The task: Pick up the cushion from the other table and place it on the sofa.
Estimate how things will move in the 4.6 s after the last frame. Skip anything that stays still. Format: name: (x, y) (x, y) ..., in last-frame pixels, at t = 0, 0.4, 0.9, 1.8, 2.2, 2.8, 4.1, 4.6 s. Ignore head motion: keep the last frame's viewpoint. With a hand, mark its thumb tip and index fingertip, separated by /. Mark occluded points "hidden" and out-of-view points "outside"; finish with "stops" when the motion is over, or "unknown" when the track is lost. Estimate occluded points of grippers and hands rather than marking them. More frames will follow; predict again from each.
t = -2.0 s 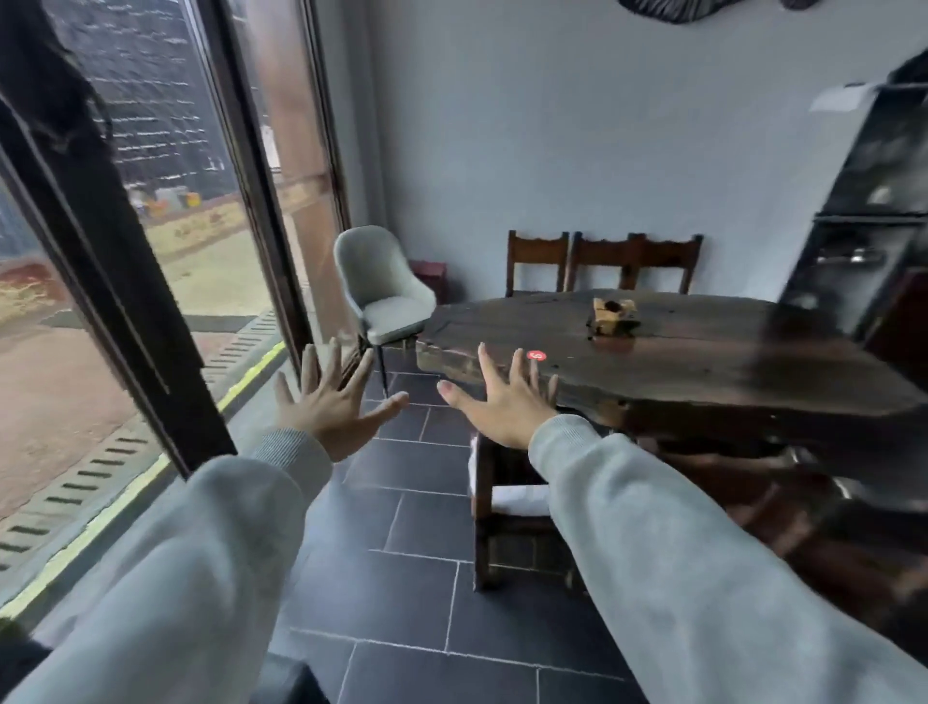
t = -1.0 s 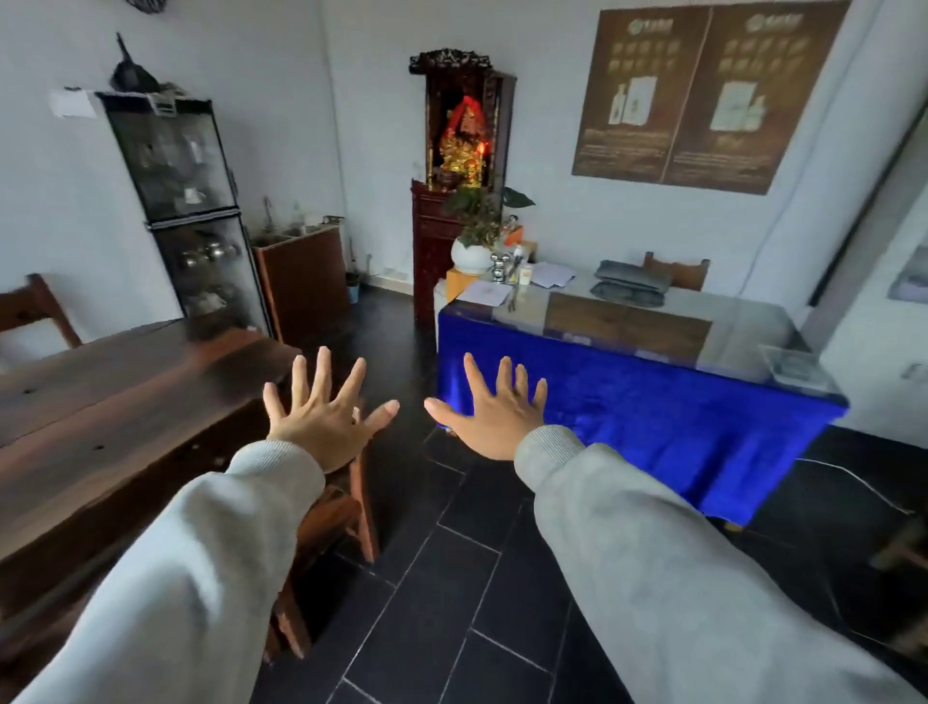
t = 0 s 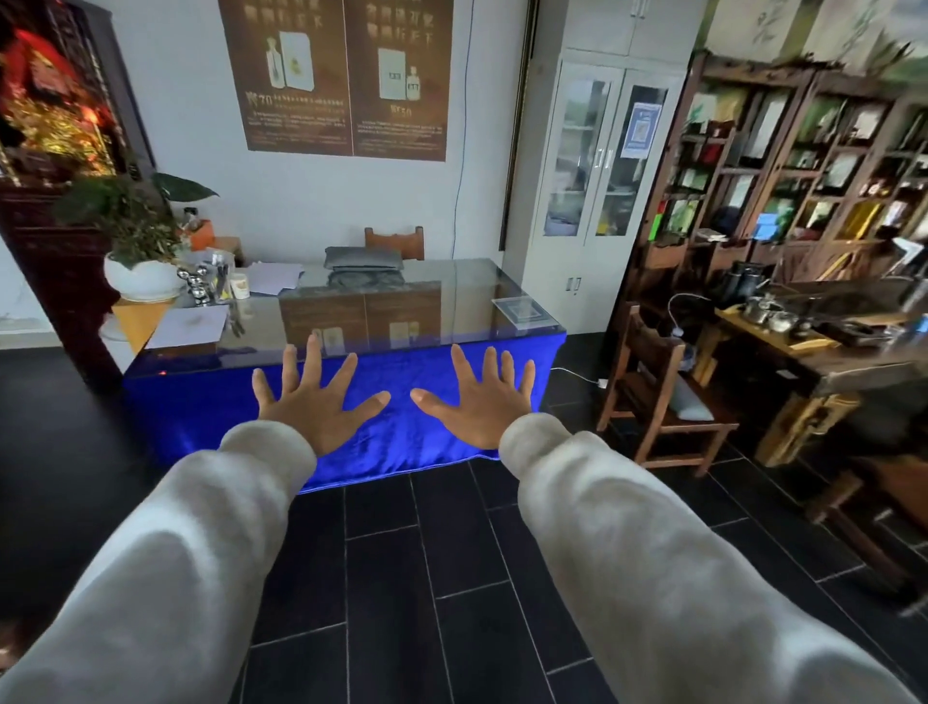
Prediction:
left hand: (389, 393)/(351, 354) (437, 327)/(406, 301) (434, 297)/(408, 278) (385, 247)/(367, 239) (371, 244)/(358, 241) (343, 255)/(327, 252) (348, 275)/(333, 278) (340, 249)/(320, 247)
right hand: (415, 392)/(458, 345) (462, 329)/(488, 301) (453, 286)/(470, 271) (397, 244)/(411, 238) (385, 248)/(395, 246) (385, 254)/(397, 252) (397, 272)/(408, 266) (399, 252)/(417, 247)

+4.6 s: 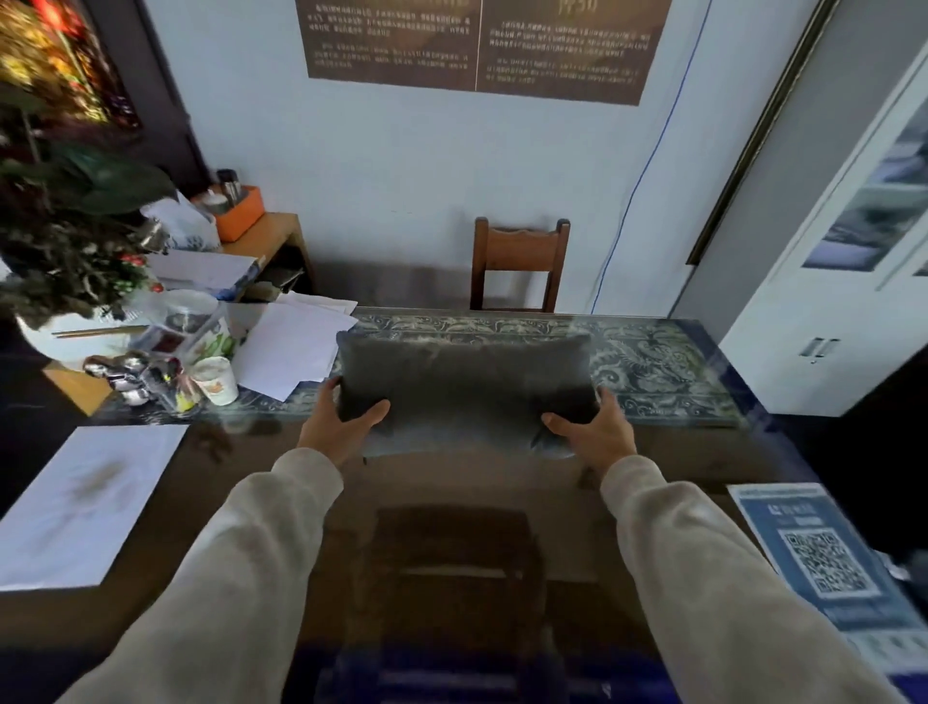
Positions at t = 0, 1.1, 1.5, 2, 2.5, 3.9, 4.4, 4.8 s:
small gray rectangular cushion: (467, 393) (484, 479) (365, 627) hidden hidden hidden hidden hidden
left hand: (387, 403)/(347, 377) (336, 544)/(269, 517) outside unknown
right hand: (544, 417)/(590, 389) (637, 476)/(628, 429) (541, 574)/(534, 509) unknown

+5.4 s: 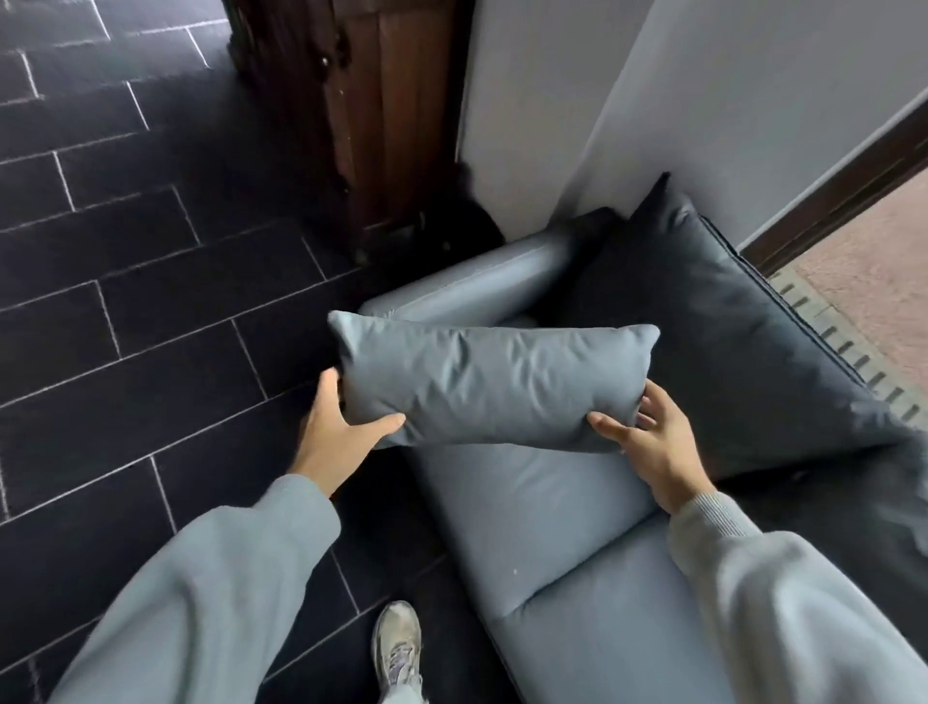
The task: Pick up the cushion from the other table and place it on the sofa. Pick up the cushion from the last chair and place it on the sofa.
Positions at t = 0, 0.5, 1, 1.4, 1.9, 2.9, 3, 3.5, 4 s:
small gray rectangular cushion: (493, 385) (472, 347) (488, 341) (495, 338) (490, 340) (847, 509) (847, 509) hidden hidden
left hand: (404, 418)/(356, 373) (416, 372)/(389, 357) (430, 356)/(411, 349) (441, 350)/(414, 343) (438, 366)/(409, 383) (506, 177)/(253, 38) unknown
right hand: (588, 421)/(612, 379) (552, 314)/(552, 312) (548, 293)/(545, 297) (551, 292)/(556, 290) (544, 324)/(562, 334) (537, 157)/(558, 94) (351, 72)/(444, 14) unknown

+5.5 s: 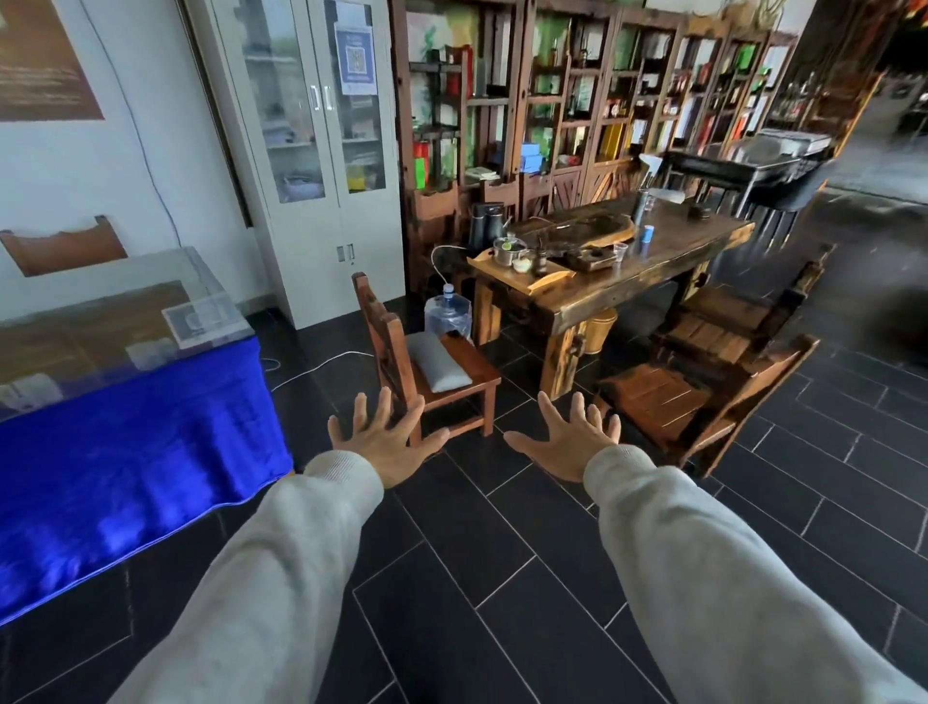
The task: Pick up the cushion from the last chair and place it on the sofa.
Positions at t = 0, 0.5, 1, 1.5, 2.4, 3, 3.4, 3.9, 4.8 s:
small gray rectangular cushion: (434, 361) (434, 361) (434, 361) (434, 361) (434, 361) (429, 363) (424, 346) (406, 242) (309, 186)
left hand: (445, 431)/(420, 396) (462, 314)/(446, 300) (487, 279)/(470, 269) (473, 270)/(457, 270) (433, 309)/(417, 319) (435, 366)/(440, 386) (423, 349)/(418, 371) (392, 243)/(379, 248) (320, 194)/(278, 199)
right hand: (506, 431)/(541, 391) (495, 320)/(520, 304) (508, 262)/(524, 255) (480, 264)/(492, 259) (423, 298)/(426, 297) (420, 339)/(413, 333) (418, 320)/(420, 318) (418, 223)/(429, 232) (321, 171)/(299, 175)

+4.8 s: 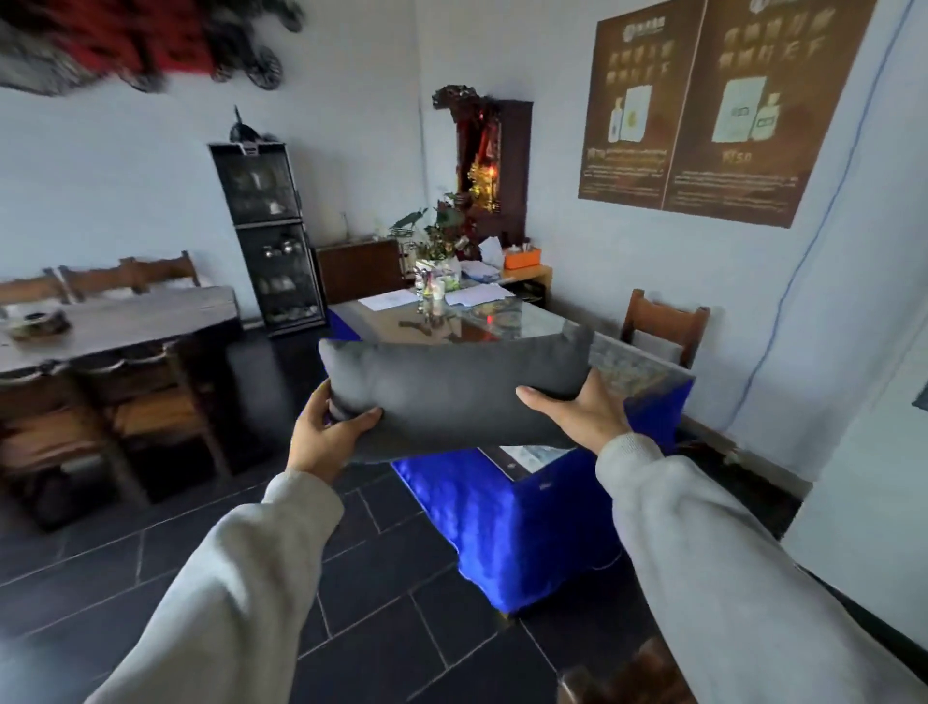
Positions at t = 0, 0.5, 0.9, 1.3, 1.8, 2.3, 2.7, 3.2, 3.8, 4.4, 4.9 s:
small gray rectangular cushion: (457, 395) (25, 473) outside outside outside outside outside outside outside outside outside
left hand: (384, 412)/(353, 380) outside outside outside outside unknown
right hand: (518, 390)/(556, 375) (91, 463)/(187, 409) outside outside outside outside outside outside outside outside outside

